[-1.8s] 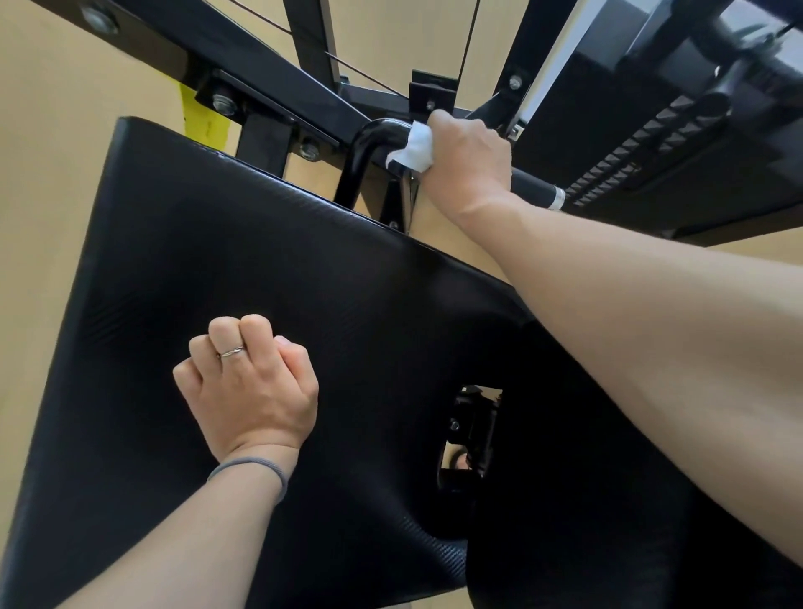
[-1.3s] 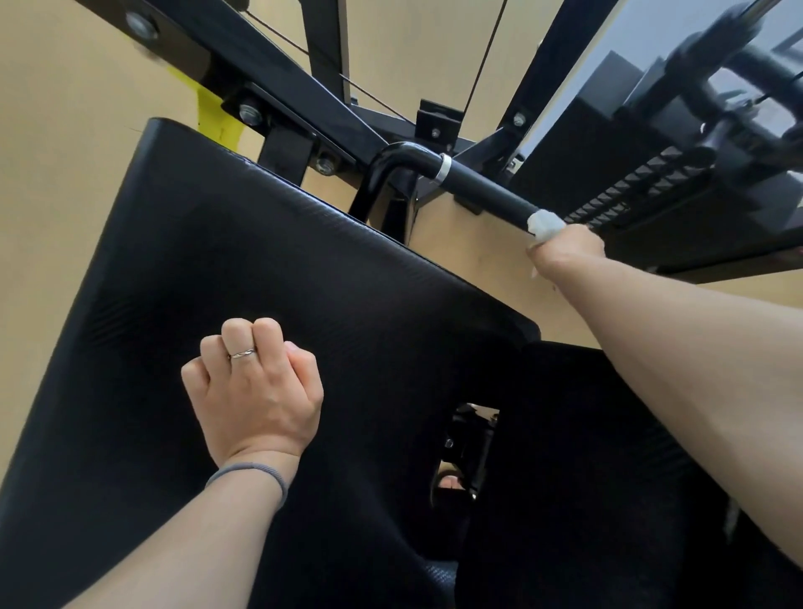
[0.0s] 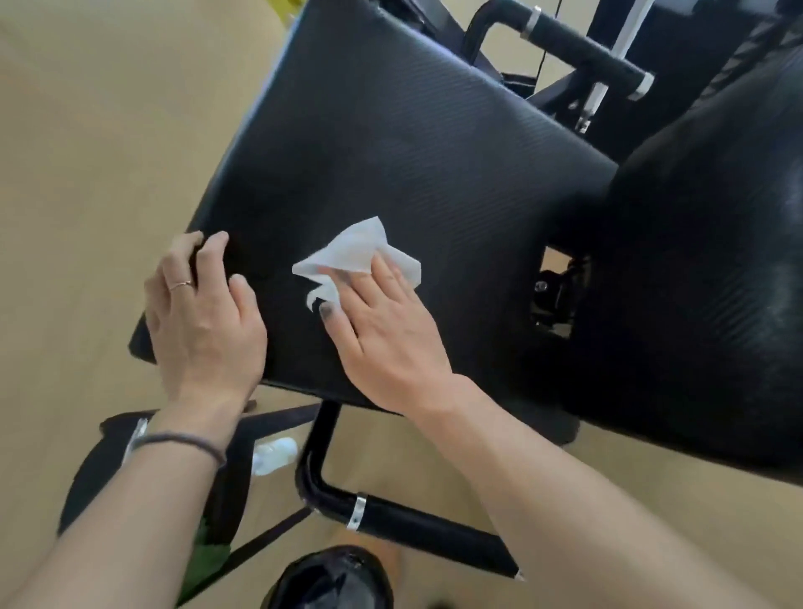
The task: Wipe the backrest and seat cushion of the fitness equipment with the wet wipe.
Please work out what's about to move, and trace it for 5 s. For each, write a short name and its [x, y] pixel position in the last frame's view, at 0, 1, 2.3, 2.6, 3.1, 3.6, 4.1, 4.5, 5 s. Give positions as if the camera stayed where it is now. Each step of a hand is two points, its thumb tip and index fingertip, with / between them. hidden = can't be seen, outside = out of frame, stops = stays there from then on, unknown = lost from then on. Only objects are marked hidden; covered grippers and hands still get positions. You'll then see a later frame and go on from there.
white wet wipe: [358, 260] [321, 190] [308, 382] [272, 372] [345, 393] [211, 360] [181, 272] [259, 284] [388, 397]
left hand: [231, 276]/[216, 240] [221, 295]/[207, 248] [190, 340]/[156, 291] [181, 342]/[166, 289] [159, 345]/[93, 307] [123, 344]/[191, 320] [134, 336]/[101, 318] [128, 335]/[101, 315] [120, 360]/[109, 332]
right hand: [328, 301]/[320, 260] [308, 211]/[294, 180] [329, 417]/[292, 386] [292, 409]/[265, 371] [361, 424]/[320, 399] [220, 382]/[179, 360] [161, 289]/[181, 259] [256, 308]/[233, 268] [404, 427]/[364, 403]

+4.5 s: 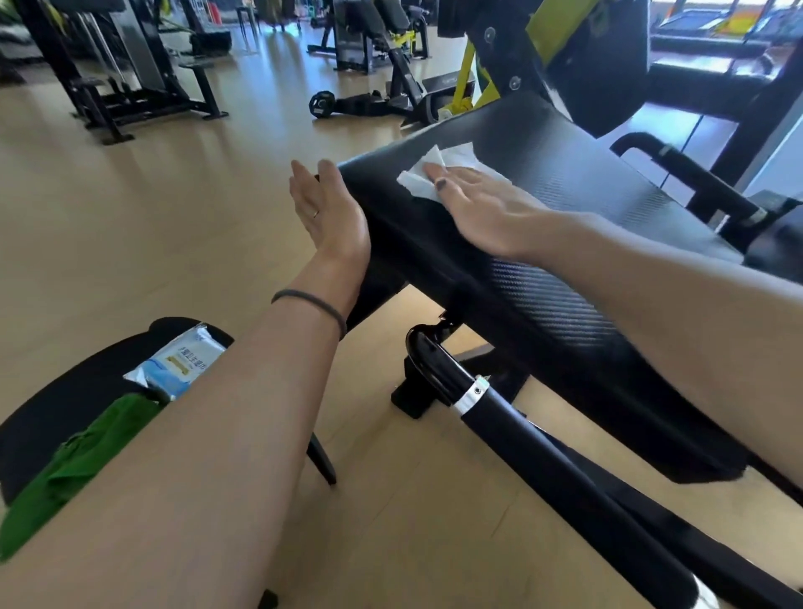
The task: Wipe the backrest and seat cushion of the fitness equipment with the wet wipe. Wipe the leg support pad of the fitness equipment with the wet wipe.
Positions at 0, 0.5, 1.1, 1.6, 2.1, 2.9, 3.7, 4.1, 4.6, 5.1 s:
white wet wipe: [445, 172] [529, 308] [670, 402] hidden hidden hidden outside outside [296, 122] [354, 140]
left hand: [320, 167]/[295, 164] [317, 164]/[296, 173] [455, 317]/[398, 297] unknown
right hand: [441, 179]/[424, 163] [532, 355]/[491, 318] [694, 420]/[644, 447] unknown

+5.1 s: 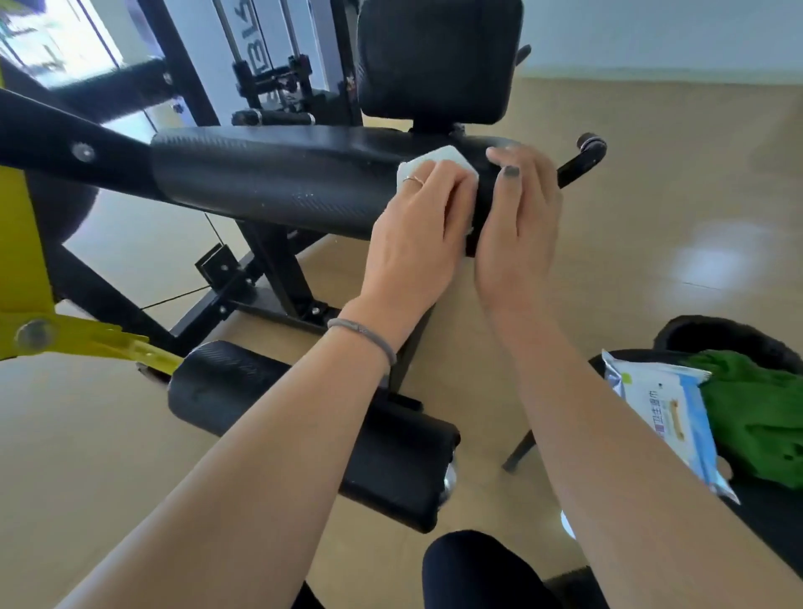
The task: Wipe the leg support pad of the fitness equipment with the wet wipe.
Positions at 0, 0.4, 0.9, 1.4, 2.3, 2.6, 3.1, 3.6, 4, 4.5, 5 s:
white wet wipe: [437, 172] [384, 152] [428, 148] [414, 146] [383, 149] [403, 148] [437, 157] [413, 162] [343, 156] stops
left hand: [464, 183]/[462, 201] [412, 176]/[396, 188] [451, 192]/[454, 189] [462, 196]/[459, 147] [438, 187]/[431, 147] [440, 205]/[447, 153] [467, 226]/[477, 163] [449, 219]/[466, 162] [368, 178]/[363, 133] [363, 178]/[364, 139] [364, 177]/[365, 139]
right hand: [520, 175]/[491, 161] [503, 178]/[490, 166] [504, 178]/[491, 165] [513, 164]/[490, 163] [515, 150]/[510, 176] [564, 130]/[503, 165] [527, 157]/[521, 186] [501, 166]/[506, 171] [499, 169]/[504, 175] [502, 168]/[506, 174] [468, 148]/[473, 167]

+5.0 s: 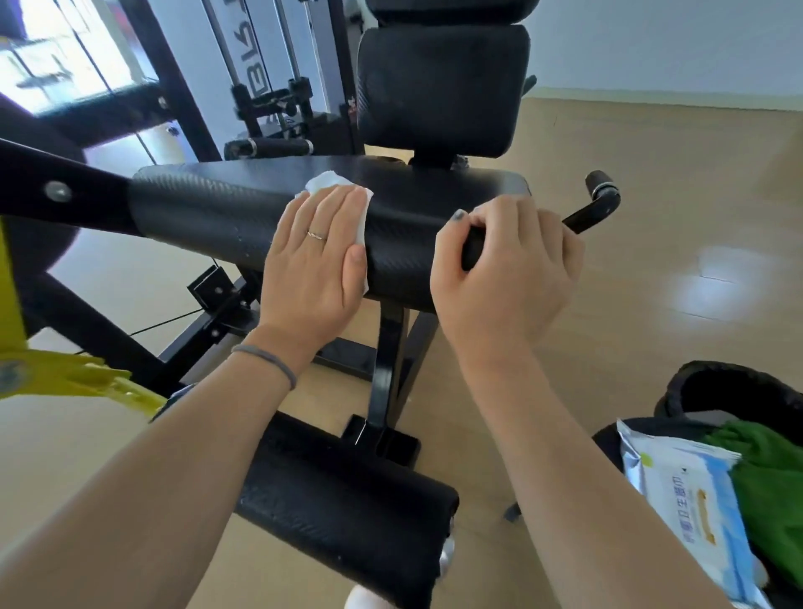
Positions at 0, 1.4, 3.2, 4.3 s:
white wet wipe: [339, 207] [146, 187] hidden hidden
left hand: [355, 234]/[358, 190] [166, 199]/[163, 176] unknown
right hand: [472, 210]/[476, 228] [304, 188]/[328, 192] [373, 201]/[386, 195] [500, 182]/[494, 220]

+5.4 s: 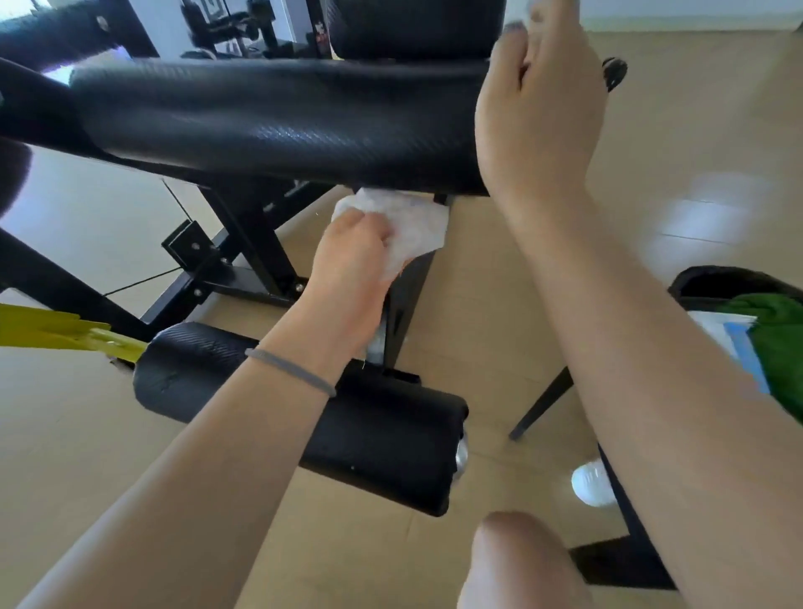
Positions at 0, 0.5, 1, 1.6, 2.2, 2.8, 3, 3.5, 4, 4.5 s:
white wet wipe: [395, 226] [392, 407] [317, 378] [415, 422] [372, 420] [310, 393] [389, 431] [375, 426] [362, 428] [390, 420]
left hand: [386, 229]/[396, 217] [376, 439]/[398, 400] [324, 415]/[326, 417] [414, 477]/[432, 439] [369, 448]/[373, 431] [328, 402]/[339, 374] [420, 474]/[436, 425] [409, 463]/[426, 415] [392, 454]/[409, 410] [433, 453]/[443, 407]
right hand: [532, 16]/[517, 47] [450, 384]/[431, 407] [454, 385]/[433, 425] [459, 383]/[426, 405] [461, 386]/[437, 401] [460, 387]/[437, 400] [460, 386]/[430, 413] [455, 387]/[429, 408] [456, 391]/[435, 397] [458, 388]/[423, 400]

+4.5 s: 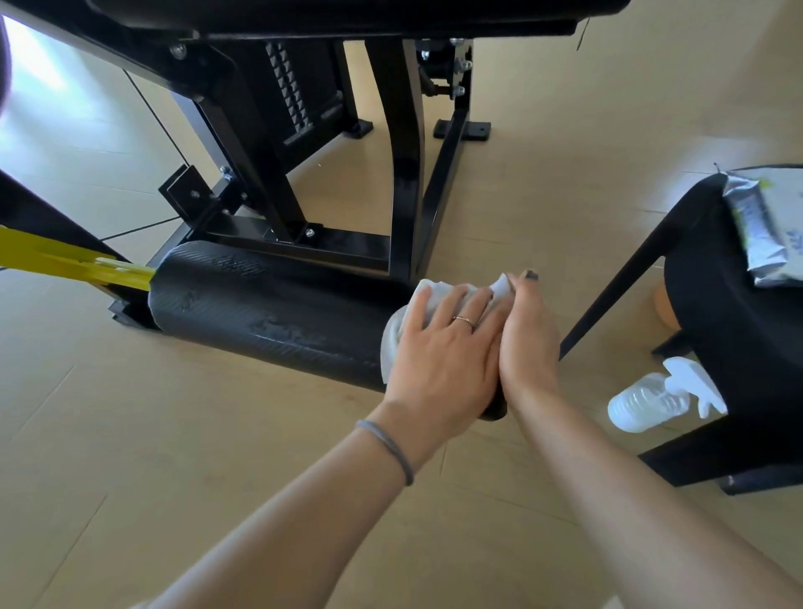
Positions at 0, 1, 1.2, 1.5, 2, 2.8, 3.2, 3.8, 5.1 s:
white wet wipe: [442, 320] [329, 300] [363, 314] [203, 264] [264, 270] [425, 321] [288, 277] [245, 272] [446, 318]
left hand: [494, 348]/[500, 303] [350, 302]/[359, 270] [375, 320]/[395, 288] [216, 263]/[224, 242] [268, 275]/[279, 254] [461, 342]/[462, 296] [297, 284]/[304, 248] [254, 272]/[260, 241] [495, 337]/[506, 304]
right hand: [520, 275]/[477, 296] [504, 283]/[489, 323] [506, 281]/[488, 324] [500, 286]/[487, 317] [494, 302]/[493, 291] [488, 328]/[504, 302] [502, 297]/[498, 293] [504, 299]/[509, 280] [519, 314]/[484, 307]

